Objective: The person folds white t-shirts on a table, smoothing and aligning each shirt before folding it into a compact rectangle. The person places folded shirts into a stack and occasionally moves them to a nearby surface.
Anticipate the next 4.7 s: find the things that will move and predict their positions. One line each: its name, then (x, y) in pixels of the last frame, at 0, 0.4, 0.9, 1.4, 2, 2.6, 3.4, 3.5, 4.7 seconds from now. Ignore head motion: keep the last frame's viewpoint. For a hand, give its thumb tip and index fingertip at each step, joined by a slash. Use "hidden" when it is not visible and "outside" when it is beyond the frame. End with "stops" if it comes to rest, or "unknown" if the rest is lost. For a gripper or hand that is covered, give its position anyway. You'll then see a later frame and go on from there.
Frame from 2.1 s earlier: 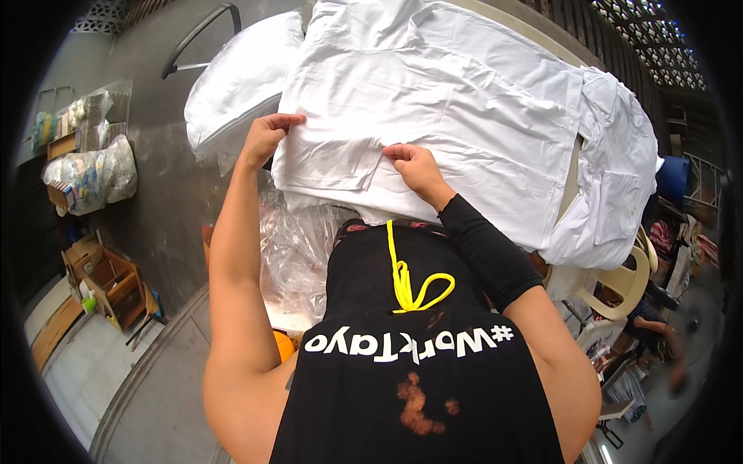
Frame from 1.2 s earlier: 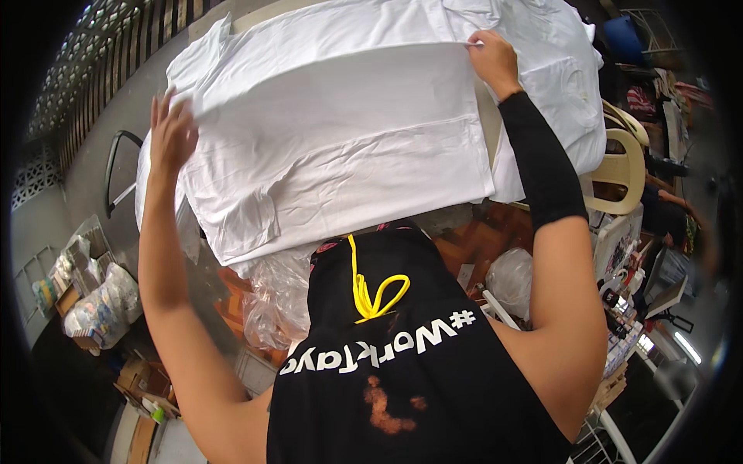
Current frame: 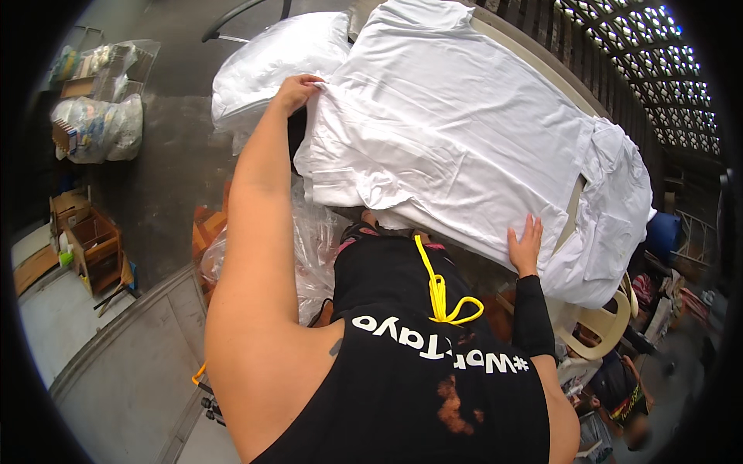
white t-shirt: (430, 186) (434, 184) (440, 185) (446, 190) (468, 198) (467, 195) (531, 221) (523, 215) (596, 185)
left hand: (317, 92)/(324, 83) (335, 189)/(335, 164) (322, 141)/(321, 138) (394, 166)/(402, 140) (494, 219)/(507, 192) (488, 202)/(491, 185) (525, 214)/(528, 196) (512, 207)/(517, 190) (433, 172)/(431, 169)
right hand: (513, 231)/(530, 215) (386, 214)/(387, 201) (405, 175)/(411, 165) (539, 206)/(550, 195) (565, 249)/(567, 238) (520, 214)/(533, 201) (584, 269)/(587, 229) (579, 255)/(581, 219) (569, 218)/(574, 211)

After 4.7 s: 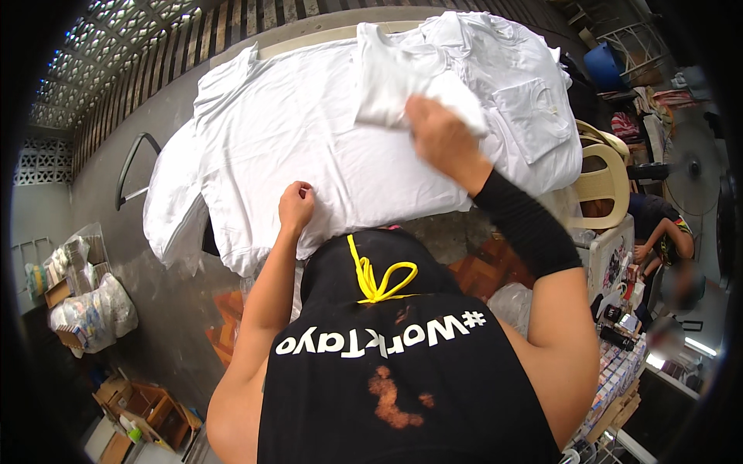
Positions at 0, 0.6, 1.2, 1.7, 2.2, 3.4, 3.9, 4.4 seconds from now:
white t-shirt: (409, 84) (382, 131) (369, 136) (353, 140) (348, 141) (386, 120) (502, 18) (480, 52)
folded white t-shirt: (536, 118) (536, 118) (536, 118) (518, 115) (523, 116) (530, 119) (545, 125) (543, 128)
left hand: (310, 190)/(310, 188) (341, 162)/(341, 168) (333, 172)/(332, 174) (322, 177)/(320, 180) (316, 176)/(314, 178) (365, 105)/(372, 98) outside (370, 96)/(365, 97)
right hand: (412, 134)/(409, 123) (419, 185)/(418, 182) (488, 136)/(492, 136) (539, 118)/(543, 115) (540, 120)/(541, 117) (541, 139)/(536, 142) (552, 145)/(552, 143) (558, 185)/(561, 186)

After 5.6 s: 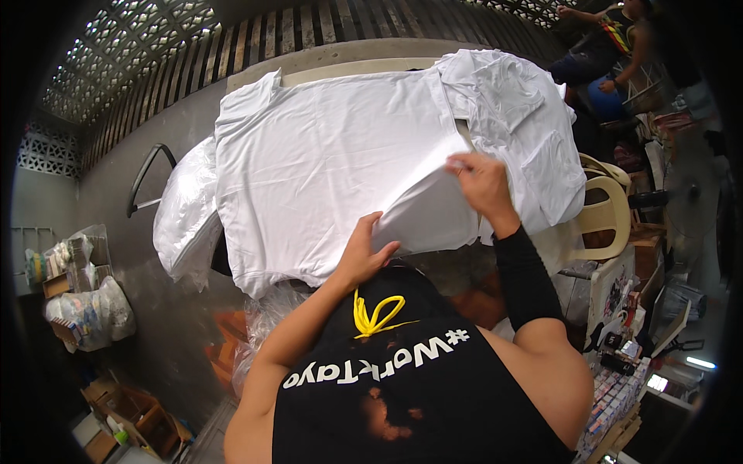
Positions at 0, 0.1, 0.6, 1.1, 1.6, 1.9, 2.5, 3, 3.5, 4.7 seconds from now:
white t-shirt: (348, 168) (350, 169) (351, 184) (345, 176) (310, 55) (360, 134) (349, 191) (348, 108) (346, 198) (345, 189)
left hand: (382, 242)/(374, 220) (363, 238)/(360, 221) (270, 315)/(270, 308) (222, 232)/(221, 231) (91, 156)/(90, 148) (143, 232)/(132, 211) (204, 262)/(204, 259) (112, 175)/(116, 177) (193, 260)/(191, 260) (246, 184)/(242, 181)
right hand: (457, 174)/(457, 158) (481, 152)/(481, 140) (485, 234)/(486, 233) (463, 179)/(468, 168) (529, 61)/(530, 56) (515, 149)/(514, 144) (478, 206)/(478, 203) (535, 95)/(534, 92) (475, 203)/(475, 201) (282, 184)/(287, 187)

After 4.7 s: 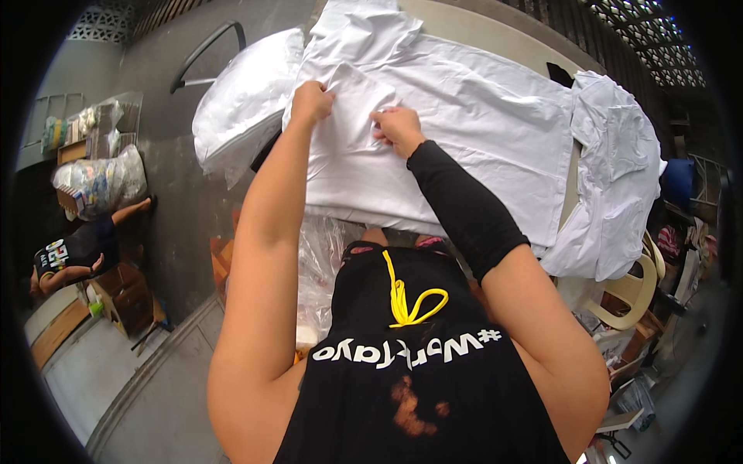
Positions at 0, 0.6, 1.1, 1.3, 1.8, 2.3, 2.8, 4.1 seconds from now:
white t-shirt: (435, 145) (432, 139) (461, 157) (471, 149) (455, 173) (414, 167) (400, 169) (442, 165)
left hand: (331, 96)/(325, 91) (294, 135)/(307, 125) (390, 62)/(397, 51) (353, 47)/(352, 47) (344, 200)/(361, 184) (290, 114)/(293, 100) (300, 151)/(290, 131) (375, 172)/(375, 146)
right hand: (376, 114)/(380, 119) (427, 152)/(422, 148) (556, 111)/(552, 111) (585, 124)/(584, 126) (551, 225)/(553, 218) (522, 211)/(535, 191) (456, 199)/(461, 186) (545, 174)/(553, 160)

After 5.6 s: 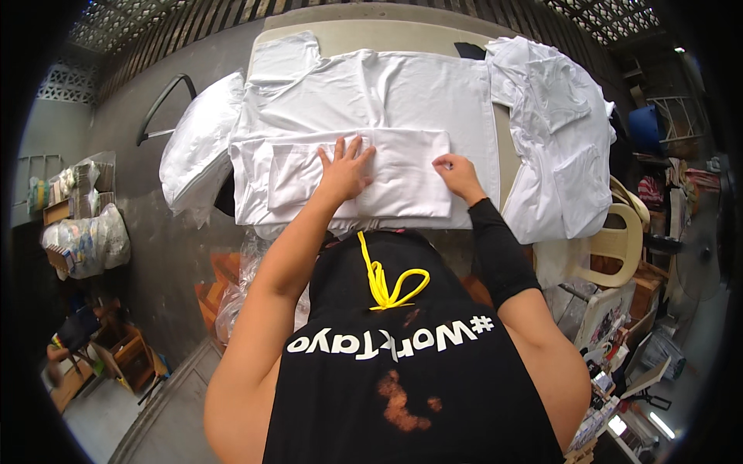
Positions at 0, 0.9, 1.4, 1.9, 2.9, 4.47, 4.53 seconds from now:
white t-shirt: (360, 174) (402, 174) (449, 149) (450, 147) (454, 161) (546, 84) (546, 84)
white t-shirt: (371, 99) (371, 99) (371, 99) (371, 99) (371, 99) (366, 143) (365, 146)
left hand: (365, 177)/(368, 145) (365, 164)/(363, 152) (345, 163)/(343, 154) (387, 146)/(400, 162) (404, 176)/(407, 172) (221, 176)/(214, 172) (218, 193)/(211, 190)
right hand: (441, 166)/(441, 158) (429, 172)/(444, 150) (478, 141)/(479, 132) (429, 209)/(433, 192) (476, 179)/(459, 174) (507, 205)/(501, 189) (503, 200)/(492, 186)

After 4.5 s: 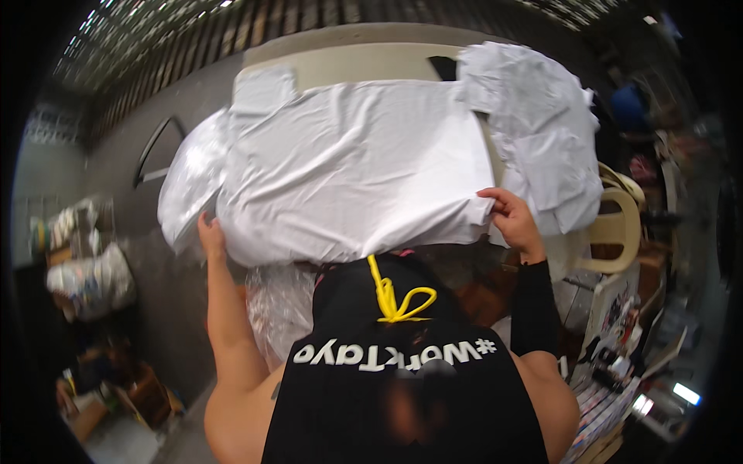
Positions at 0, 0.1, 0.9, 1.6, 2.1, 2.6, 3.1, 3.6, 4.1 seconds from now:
white t-shirt: (354, 168) (348, 172) (328, 178) (347, 170) (325, 98) (350, 129) (361, 168) (344, 171) (338, 177)
left hand: (218, 214)/(211, 211) (217, 231)/(210, 228) (204, 190)/(198, 192) (230, 178)/(226, 187) (124, 109)/(119, 106) (168, 213)/(167, 206) (214, 248)/(209, 247) (222, 211)/(221, 209) (247, 178)/(244, 173)
right hand: (495, 213)/(487, 198) (490, 209)/(477, 197) (494, 152)/(490, 153) (484, 171)/(488, 165) (541, 70)/(541, 68) (508, 161)/(510, 157) (485, 200)/(486, 200) (397, 179)/(398, 177) (288, 165)/(294, 165)

